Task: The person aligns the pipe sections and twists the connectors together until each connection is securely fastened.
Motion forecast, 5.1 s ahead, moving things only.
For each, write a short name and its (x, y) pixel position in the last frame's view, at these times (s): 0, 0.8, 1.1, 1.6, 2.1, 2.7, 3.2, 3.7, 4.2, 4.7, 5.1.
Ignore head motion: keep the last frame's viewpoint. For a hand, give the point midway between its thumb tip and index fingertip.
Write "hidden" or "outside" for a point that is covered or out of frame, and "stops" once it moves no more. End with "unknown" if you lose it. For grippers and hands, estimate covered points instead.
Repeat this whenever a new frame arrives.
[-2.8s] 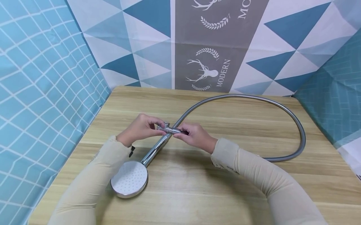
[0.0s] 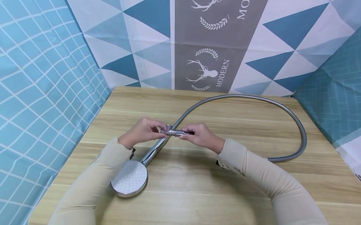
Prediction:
right hand: (177, 138) (176, 134) (179, 140) (177, 141) (178, 140) (182, 142) (182, 143) (180, 140) (180, 144) (179, 142) (176, 139)

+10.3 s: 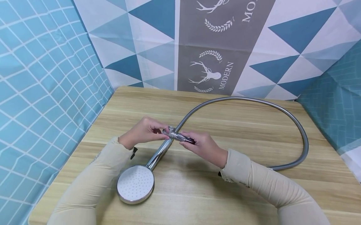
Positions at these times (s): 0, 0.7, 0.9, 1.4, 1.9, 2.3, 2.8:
chrome T-shaped valve: (170, 133) (170, 133) (170, 134) (171, 135) (175, 141) (175, 143) (173, 140)
left hand: (166, 138) (165, 138) (165, 138) (167, 140) (170, 146) (168, 148) (165, 143)
right hand: (177, 141) (175, 140) (174, 140) (175, 141) (181, 150) (181, 154) (178, 151)

